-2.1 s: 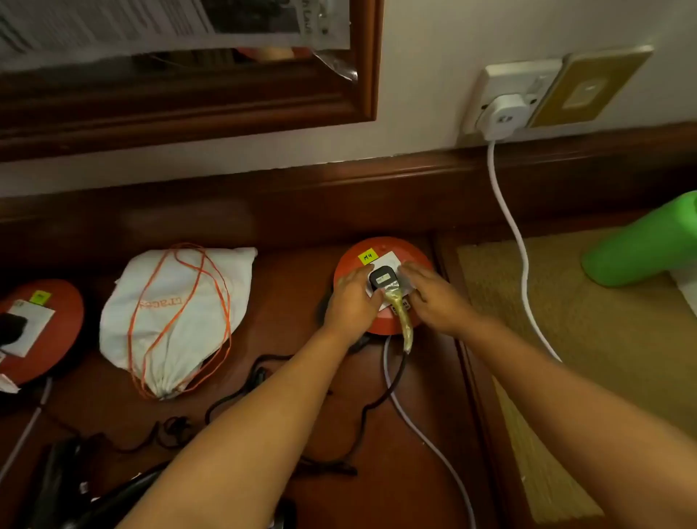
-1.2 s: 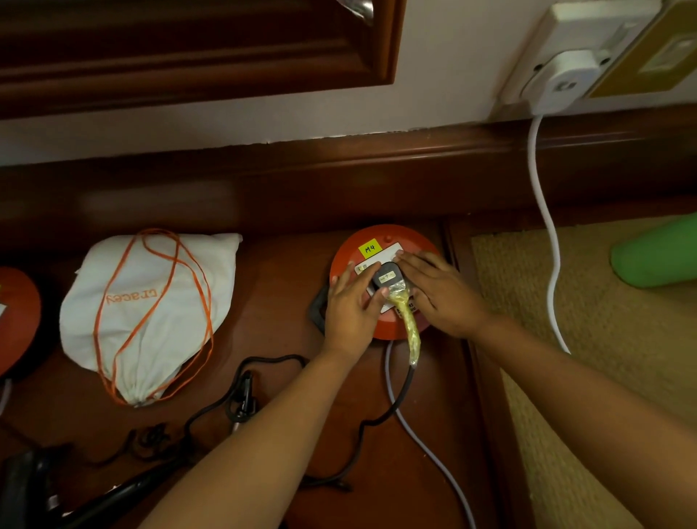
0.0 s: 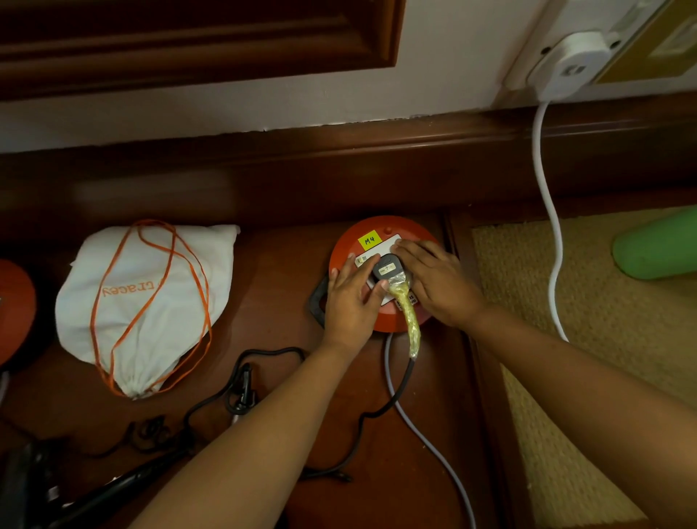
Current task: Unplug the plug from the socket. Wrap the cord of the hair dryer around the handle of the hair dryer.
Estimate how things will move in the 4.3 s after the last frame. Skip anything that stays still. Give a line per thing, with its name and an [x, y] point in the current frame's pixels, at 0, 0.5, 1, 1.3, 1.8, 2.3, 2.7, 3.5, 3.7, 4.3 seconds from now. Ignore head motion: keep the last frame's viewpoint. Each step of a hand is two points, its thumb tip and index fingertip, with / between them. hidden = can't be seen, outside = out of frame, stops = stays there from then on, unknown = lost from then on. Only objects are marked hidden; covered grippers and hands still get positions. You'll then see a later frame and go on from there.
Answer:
black plug with yellow tape: [388, 269] [387, 269] [389, 268] [387, 268] [387, 267] [387, 265] [398, 262] [404, 327] [376, 361] [339, 395]
metallic brown hair dryer: [261, 520] [261, 520] [261, 520] [261, 520] [261, 520] [261, 520] [261, 520] [261, 520] [261, 520] [238, 516]
black hair dryer cord: [362, 421] [362, 421] [362, 421] [362, 421] [362, 421] [362, 421] [362, 421] [364, 482] [348, 508] [317, 463]
left hand: [386, 279]/[375, 252] [384, 282]/[373, 250] [375, 297]/[355, 246] [376, 301]/[360, 246] [376, 301]/[359, 247] [377, 301]/[358, 247] [376, 301]/[358, 248] [327, 362]/[321, 322] [293, 418]/[290, 378] outside/[230, 489]
right hand: [408, 275]/[396, 246] [413, 271]/[394, 244] [381, 280]/[396, 245] [376, 282]/[392, 246] [378, 277]/[393, 251] [374, 276]/[393, 249] [384, 278]/[404, 250] [393, 352]/[401, 316] [368, 389]/[375, 352] [331, 430]/[332, 404]

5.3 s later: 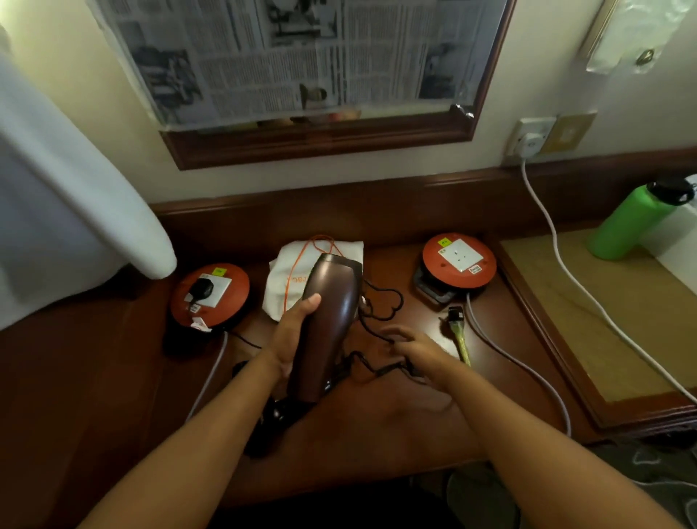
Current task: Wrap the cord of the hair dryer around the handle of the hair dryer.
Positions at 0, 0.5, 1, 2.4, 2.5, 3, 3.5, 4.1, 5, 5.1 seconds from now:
metallic brown hair dryer: [328, 316] [286, 280] [224, 286] [250, 289] [245, 290] [227, 274] [243, 261] [223, 234] [217, 224] [215, 225]
black hair dryer cord: [386, 349] [440, 258] [413, 295] [392, 323] [397, 321] [399, 299] [399, 297] [419, 240] [450, 227] [458, 230]
left hand: [322, 298]/[338, 308] [262, 265]/[306, 284] [212, 279]/[273, 286] [330, 284]/[324, 261] [326, 278]/[318, 261] [339, 262]/[305, 250] [351, 226]/[324, 238] [347, 222]/[323, 221] [346, 223]/[312, 227] [344, 220]/[308, 226]
right hand: [392, 349]/[379, 335] [466, 264]/[459, 275] [462, 270]/[458, 269] [358, 271]/[361, 242] [369, 271]/[371, 246] [383, 240]/[381, 258] [377, 236]/[363, 248] [373, 218]/[368, 231] [375, 180]/[367, 199] [374, 184]/[368, 204]

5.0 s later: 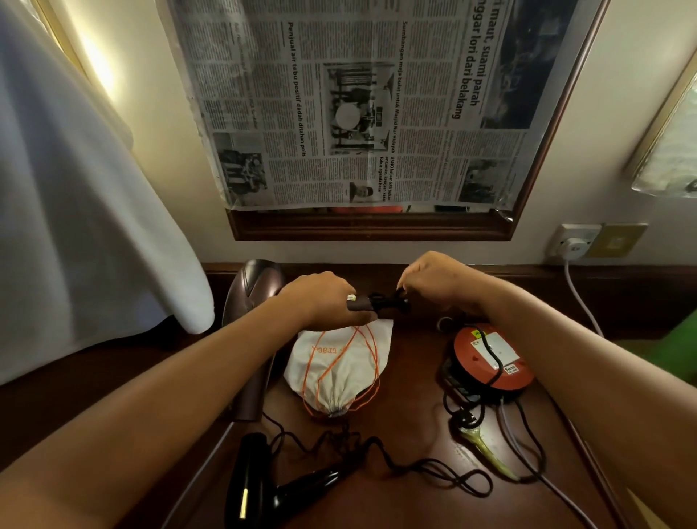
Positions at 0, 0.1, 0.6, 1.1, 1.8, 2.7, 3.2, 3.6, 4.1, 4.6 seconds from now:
metallic brown hair dryer: [256, 299] [254, 299] [253, 299] [260, 296] [261, 283] [261, 294] [260, 297] [263, 298] [267, 295] [268, 284]
black hair dryer cord: [479, 340] [488, 344] [439, 378] [408, 321] [449, 348] [417, 280] [445, 384] [399, 323] [421, 377] [452, 379]
left hand: [375, 315]/[342, 314] [374, 312]/[338, 312] [373, 296]/[341, 301] [382, 292]/[348, 299] [382, 306]/[358, 300] [379, 323]/[345, 318] [375, 304]/[341, 309] [377, 291]/[347, 299] [383, 287]/[356, 297] [386, 301]/[365, 298]
right hand: [407, 279]/[398, 296] [406, 284]/[398, 300] [407, 306]/[400, 316] [409, 329]/[395, 344] [413, 296]/[406, 304] [403, 283]/[396, 283] [413, 306]/[398, 313] [403, 325]/[398, 356] [409, 332]/[400, 348] [416, 298]/[410, 315]

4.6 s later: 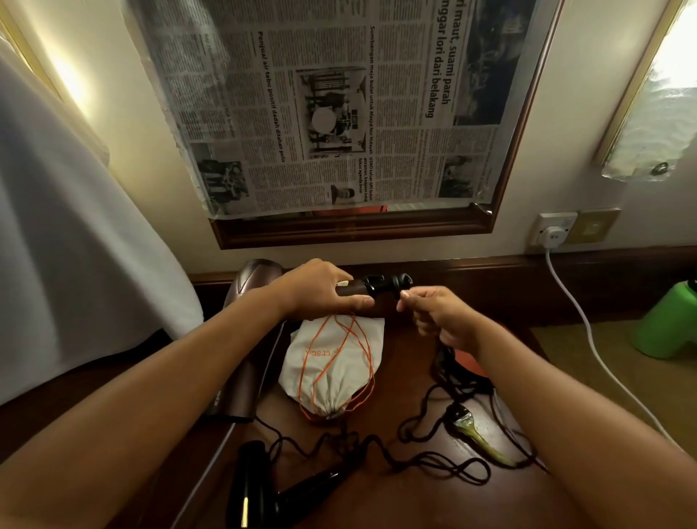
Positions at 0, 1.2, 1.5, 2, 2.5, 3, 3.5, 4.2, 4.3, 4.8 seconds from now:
metallic brown hair dryer: [254, 290] [259, 290] [254, 299] [251, 304] [252, 299] [249, 292] [249, 290] [244, 297] [242, 297] [241, 305]
black hair dryer cord: [441, 371] [482, 334] [479, 346] [389, 323] [393, 330] [437, 376] [389, 275] [451, 349] [446, 361] [426, 409]
left hand: [372, 299]/[351, 298] [379, 317]/[353, 306] [373, 312]/[340, 315] [369, 299]/[337, 306] [374, 294]/[346, 299] [371, 304]/[351, 301] [365, 320]/[352, 307] [357, 312]/[338, 309] [354, 312]/[334, 308] [354, 310]/[333, 310]
right hand: [402, 294]/[397, 311] [397, 258]/[392, 257] [388, 276]/[385, 279] [393, 328]/[376, 321] [392, 337]/[390, 358] [394, 293]/[391, 311] [390, 261]/[390, 260] [385, 279]/[382, 278] [385, 284]/[377, 282] [390, 326]/[379, 290]

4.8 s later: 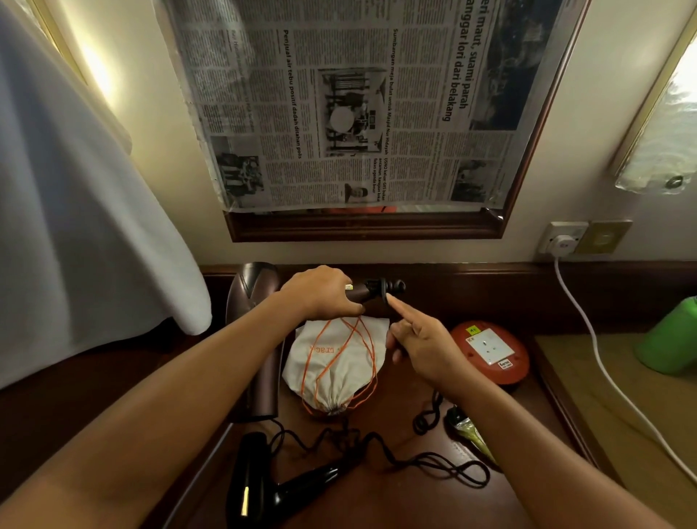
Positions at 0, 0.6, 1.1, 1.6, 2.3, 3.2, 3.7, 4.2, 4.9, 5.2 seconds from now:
metallic brown hair dryer: [254, 296] [269, 296] [268, 287] [267, 281] [263, 282] [276, 287] [274, 279] [272, 278] [269, 280] [267, 280]
black hair dryer cord: [431, 407] [431, 390] [429, 375] [448, 307] [407, 287] [418, 368] [441, 374] [473, 331] [496, 343] [486, 349]
left hand: [363, 306]/[342, 306] [381, 310]/[361, 308] [381, 318]/[368, 311] [374, 315]/[361, 305] [369, 301]/[352, 295] [385, 302]/[365, 298] [388, 298]/[369, 289] [384, 308]/[371, 296] [377, 305]/[360, 298] [374, 299]/[359, 293]
right hand: [398, 323]/[390, 288] [402, 331]/[387, 344] [411, 314]/[403, 315] [397, 277]/[397, 277] [405, 287]/[393, 290] [396, 322]/[380, 338] [402, 308]/[405, 333] [411, 289]/[414, 299] [398, 264]/[400, 271] [400, 271]/[398, 280]

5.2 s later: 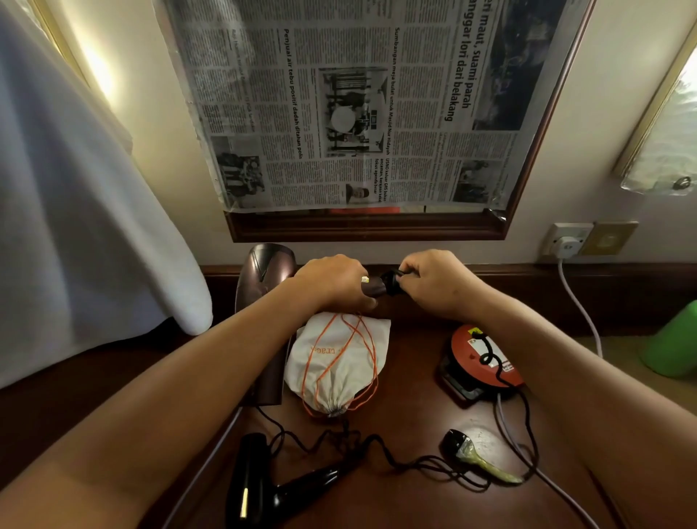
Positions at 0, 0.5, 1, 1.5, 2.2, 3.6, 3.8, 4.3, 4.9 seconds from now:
metallic brown hair dryer: [267, 281] [270, 286] [271, 288] [278, 288] [286, 280] [299, 315] [313, 326] [278, 340] [288, 334]
black hair dryer cord: [487, 353] [399, 293] [421, 373] [405, 313] [470, 337] [425, 326] [420, 332] [391, 344] [396, 332]
left hand: [375, 301]/[359, 295] [381, 302]/[360, 296] [384, 301]/[363, 297] [393, 306]/[370, 302] [401, 321]/[385, 309] [381, 315]/[366, 284] [328, 317]/[310, 289] [288, 347]/[262, 300] [301, 340]/[263, 298]
right hand: [400, 273]/[398, 283] [397, 301]/[391, 313] [398, 312]/[387, 332] [406, 322]/[403, 340] [403, 289]/[416, 296] [408, 337]/[417, 321] [406, 348]/[415, 326] [374, 358]/[383, 342] [396, 338]/[390, 334]

